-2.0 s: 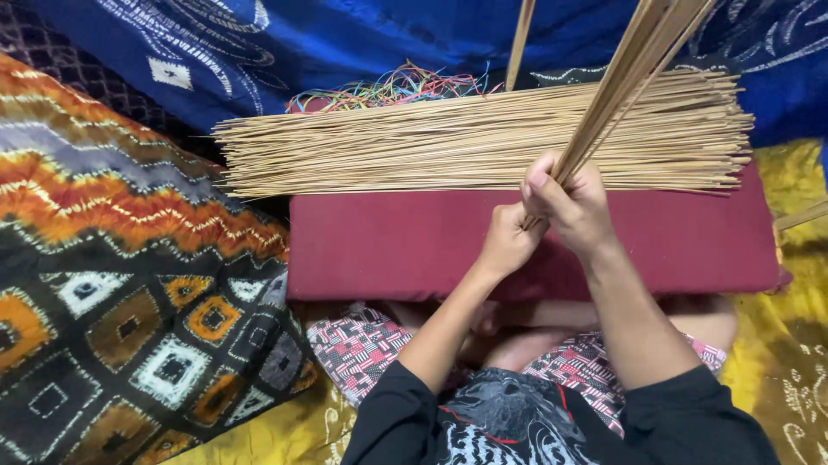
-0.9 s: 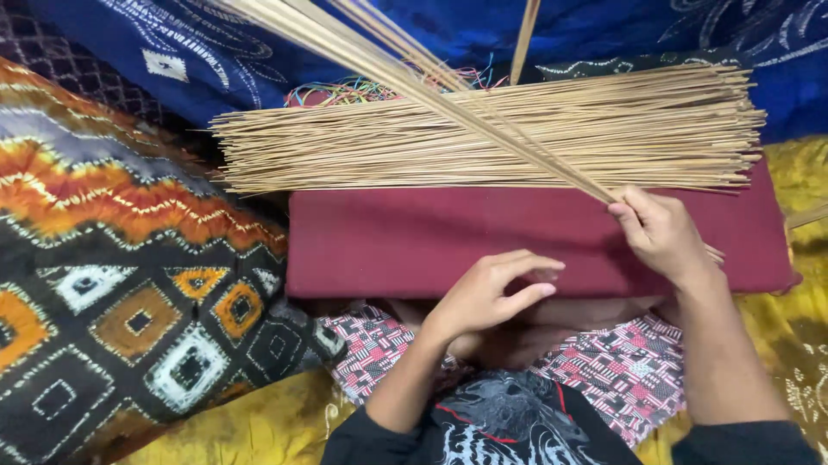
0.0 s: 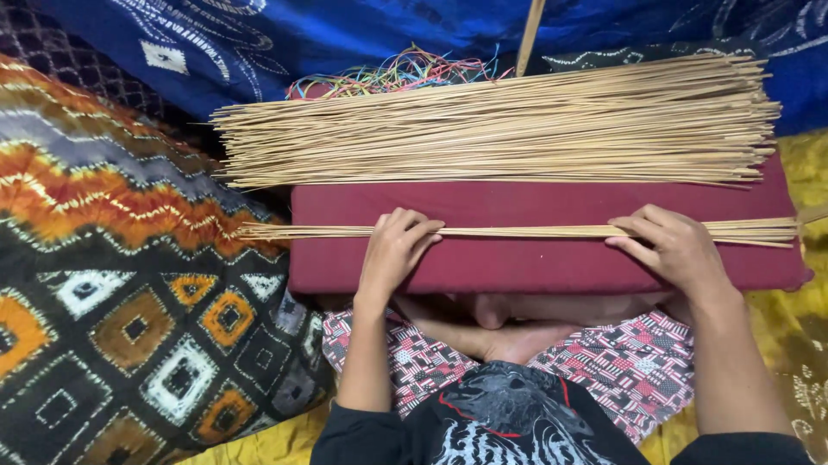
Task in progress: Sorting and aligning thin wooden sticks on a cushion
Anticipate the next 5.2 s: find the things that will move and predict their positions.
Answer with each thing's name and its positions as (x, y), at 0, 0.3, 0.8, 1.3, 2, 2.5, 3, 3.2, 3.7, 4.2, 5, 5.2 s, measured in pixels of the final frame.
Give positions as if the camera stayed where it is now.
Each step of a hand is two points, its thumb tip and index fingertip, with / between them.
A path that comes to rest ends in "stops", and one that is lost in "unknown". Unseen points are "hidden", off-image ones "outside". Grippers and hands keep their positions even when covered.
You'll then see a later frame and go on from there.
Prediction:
single thin wooden stick: hidden hidden hidden hidden (356, 193) (338, 198) (350, 199) (361, 215) (372, 206) (380, 202) (447, 195) (470, 190)
left hand: (439, 235)/(442, 225) (445, 240)/(442, 226) (470, 165)/(467, 165) (490, 159)/(491, 139) (498, 197)/(505, 193) (504, 198)/(506, 194) (507, 199)/(512, 196) (502, 206)/(514, 200) (494, 199)/(510, 190) (491, 199)/(506, 189) (494, 197)/(508, 189) (479, 193)/(490, 185)
right hand: (612, 241)/(612, 223) (620, 243)/(621, 221) (572, 162)/(575, 153) (575, 144)/(579, 142) (545, 194)/(544, 191) (544, 196)/(545, 192) (546, 199)/(545, 197) (537, 202)/(536, 201) (544, 197)/(539, 192) (548, 196)/(545, 193) (548, 194)/(541, 193) (554, 187)/(549, 179)

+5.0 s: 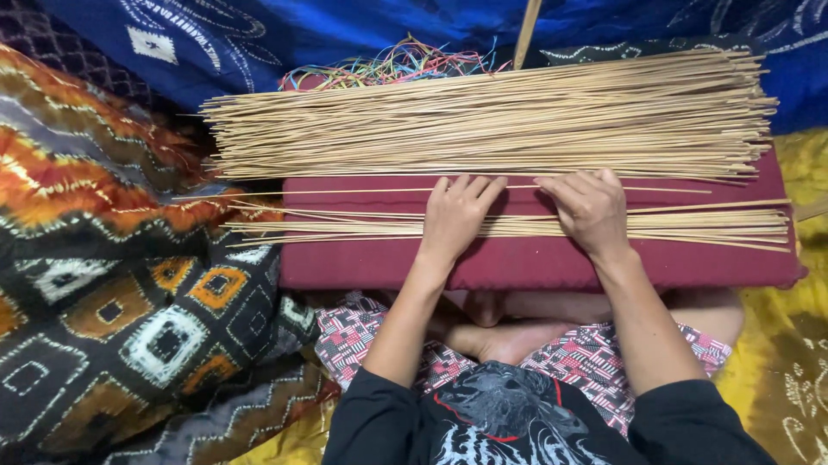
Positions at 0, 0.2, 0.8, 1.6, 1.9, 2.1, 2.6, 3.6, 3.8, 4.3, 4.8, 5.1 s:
single thin wooden stick: (442, 189) (466, 184) (514, 187) (570, 185) (601, 189) (609, 180) (641, 188) (689, 188) (687, 196) (665, 190) (648, 182) (635, 185)
left hand: (490, 191)/(504, 183) (475, 187)/(486, 179) (493, 193)/(505, 183) (492, 192)/(508, 178) (492, 191)/(507, 177) (473, 188)/(488, 173) (487, 195)/(503, 182) (483, 194)/(505, 183) (464, 187)/(487, 178) (466, 185)/(479, 178) stops
right hand: (545, 188)/(538, 187) (551, 181)/(546, 174) (546, 188)/(539, 187) (558, 186)/(546, 183) (557, 183)/(546, 182) (580, 176)/(571, 169) (547, 187)/(538, 186) (547, 186)/(543, 182) (556, 181)/(551, 175) (552, 181)/(551, 174) (555, 183)/(555, 181) (560, 178)/(557, 175)

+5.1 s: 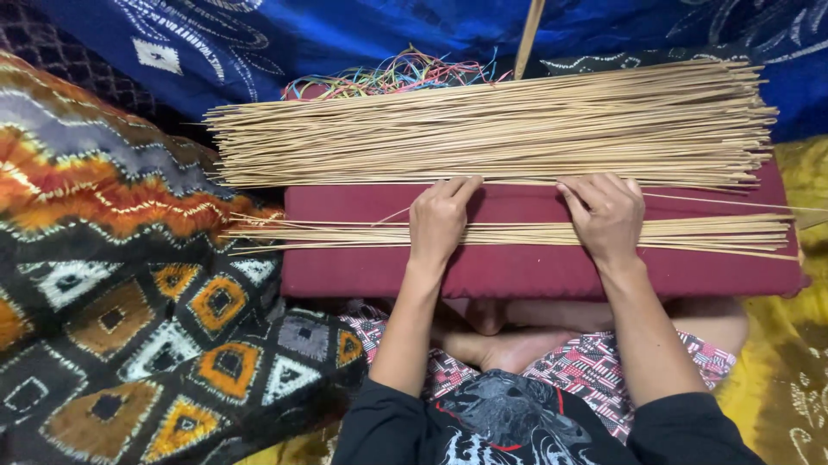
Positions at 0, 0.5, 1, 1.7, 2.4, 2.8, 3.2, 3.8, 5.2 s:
single thin wooden stick: (637, 194) (614, 192) (597, 195) (591, 196) (565, 191) (554, 188) (522, 190) (462, 198) (428, 205)
left hand: (463, 190)/(481, 183) (477, 195)/(489, 189) (487, 197)/(503, 193) (479, 196)/(495, 188) (472, 193)/(490, 189) (472, 195)/(488, 190) (476, 196)/(493, 191) (493, 199)/(499, 199) (484, 195)/(487, 195)
right hand: (561, 187)/(559, 184) (555, 193)/(554, 192) (541, 197)/(539, 194) (549, 196)/(550, 195) (553, 194)/(553, 193) (556, 190)/(557, 190) (555, 194)/(555, 191) (541, 199)/(544, 198) (560, 188)/(559, 189)

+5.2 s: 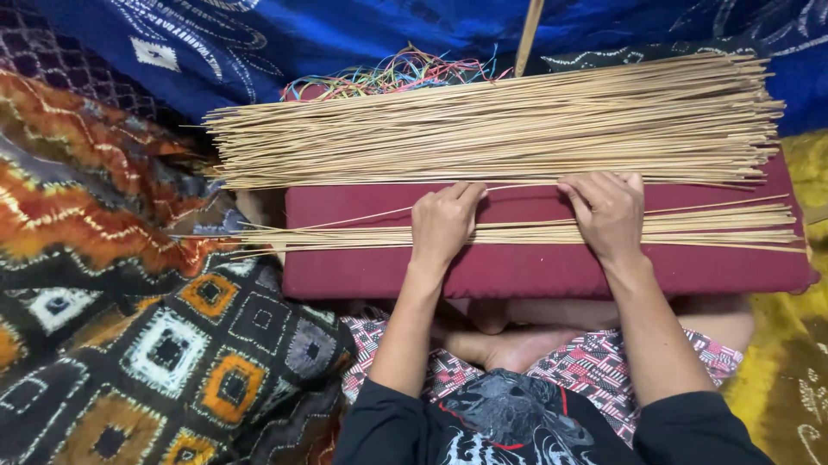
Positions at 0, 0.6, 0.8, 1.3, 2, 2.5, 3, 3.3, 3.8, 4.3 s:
single thin wooden stick: (427, 204) (402, 193) (437, 197) (497, 214) hidden hidden hidden hidden hidden hidden
single thin wooden stick: hidden hidden hidden hidden hidden hidden (404, 173) (364, 206) (372, 204) (401, 199)
left hand: (482, 194)/(486, 193) (482, 191)/(485, 189) (478, 200)/(472, 195) (457, 219)/(455, 215) (481, 146)/(483, 138) (488, 148)/(490, 145) (467, 172)/(463, 155) (500, 199)/(503, 199) (487, 197)/(488, 197) (487, 195)/(490, 197)
right hand: (559, 185)/(559, 186) (545, 194)/(545, 184) (578, 195)/(564, 191) (604, 238)/(610, 206) (575, 138)/(578, 129) (573, 134)/(581, 134) (588, 166)/(586, 172) (544, 195)/(543, 191) stops

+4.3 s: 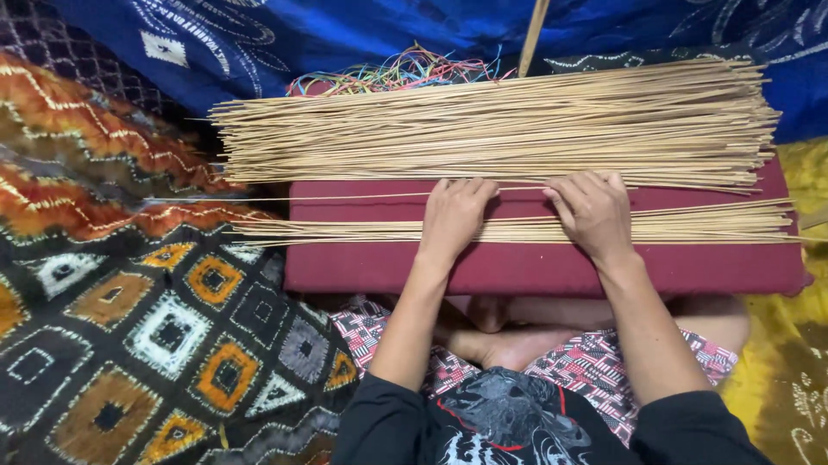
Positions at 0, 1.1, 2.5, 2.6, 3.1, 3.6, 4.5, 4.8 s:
single thin wooden stick: (408, 195) (465, 187) (541, 191) (565, 183) (604, 190) (636, 204) (671, 198) (681, 207)
right hand: (546, 191)/(546, 187) (550, 189)/(548, 186) (544, 194)/(542, 190) (563, 183)/(561, 180) (551, 188)/(551, 182) (542, 196)/(539, 192) (552, 189)/(548, 186) (548, 188)/(547, 186)

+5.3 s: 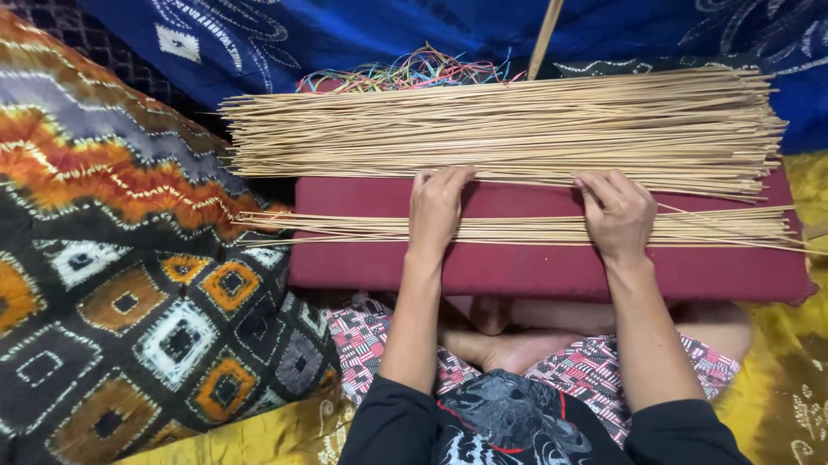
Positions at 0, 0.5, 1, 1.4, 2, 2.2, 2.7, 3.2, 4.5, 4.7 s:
single thin wooden stick: (679, 211) (674, 201) (639, 198) (618, 198) (574, 198) (548, 185) (517, 198) (495, 194) (439, 190) (404, 206)
left hand: (460, 181)/(478, 174) (473, 186)/(490, 180) (474, 191)/(489, 183) (481, 190)/(500, 185) (512, 198)/(520, 198) (492, 188)/(499, 185) (510, 199)/(517, 195) (502, 193)/(512, 195) (491, 187)/(496, 186) (502, 193)/(507, 194)
right hand: (578, 180)/(573, 179) (565, 186)/(559, 183) (568, 187)/(561, 183) (563, 187)/(560, 185) (545, 198)/(541, 192) (566, 189)/(559, 186) (548, 198)/(548, 197) (552, 193)/(554, 183) (564, 189)/(563, 188) (559, 190)/(558, 188)

